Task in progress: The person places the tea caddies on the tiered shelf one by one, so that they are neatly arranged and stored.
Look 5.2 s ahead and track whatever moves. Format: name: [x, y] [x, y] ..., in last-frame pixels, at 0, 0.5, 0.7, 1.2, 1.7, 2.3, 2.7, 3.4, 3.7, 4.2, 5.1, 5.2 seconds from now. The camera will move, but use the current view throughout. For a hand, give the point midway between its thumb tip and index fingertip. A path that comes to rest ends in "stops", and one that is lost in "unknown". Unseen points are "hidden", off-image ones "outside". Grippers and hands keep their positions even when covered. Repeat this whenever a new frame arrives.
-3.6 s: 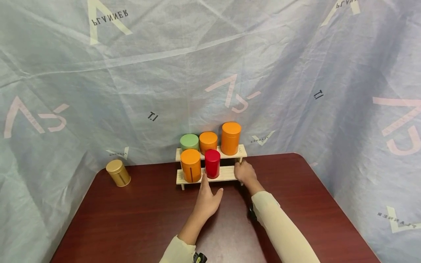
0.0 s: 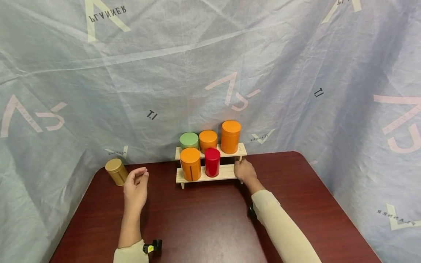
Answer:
gold cylindrical tea caddy: [117, 172] [117, 172] [117, 172] [117, 172] [117, 172] [117, 172] [117, 172] [117, 170] [116, 171] [117, 174] [132, 176] [134, 174]
left hand: [148, 170] [139, 172] [137, 173] [133, 176] [125, 177] [119, 173] [121, 172] [120, 170] [119, 169] [115, 171] [124, 167] [126, 166]

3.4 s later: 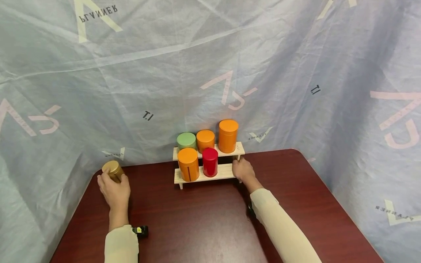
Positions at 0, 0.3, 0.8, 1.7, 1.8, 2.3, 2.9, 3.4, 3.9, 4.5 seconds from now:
gold cylindrical tea caddy: [114, 172] [113, 174] [114, 176] [129, 178] [131, 176] [143, 178] [157, 176] [164, 176] [168, 176] [174, 176]
left hand: [117, 172] [116, 171] [112, 173] [121, 169] [122, 168] [135, 168] [149, 167] [156, 166] [160, 165] [167, 164]

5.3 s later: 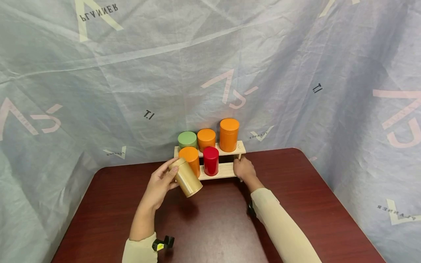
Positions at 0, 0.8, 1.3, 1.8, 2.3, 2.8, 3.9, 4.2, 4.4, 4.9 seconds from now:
gold cylindrical tea caddy: [186, 178] [195, 179] [199, 179] [208, 182] [212, 184] [215, 184] [224, 184] [228, 182] [228, 180] [230, 176]
left hand: [180, 163] [189, 165] [196, 167] [208, 172] [213, 174] [217, 176] [229, 181] [233, 180] [233, 180] [235, 178]

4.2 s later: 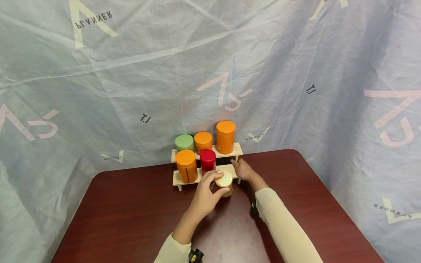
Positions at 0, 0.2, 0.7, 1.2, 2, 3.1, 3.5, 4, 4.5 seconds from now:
gold cylindrical tea caddy: [224, 183] [225, 181] [227, 178] [227, 176] [228, 172] [229, 164] stops
left hand: [229, 182] [230, 181] [232, 179] [232, 175] [232, 168] [233, 161] [233, 159] [234, 157] unknown

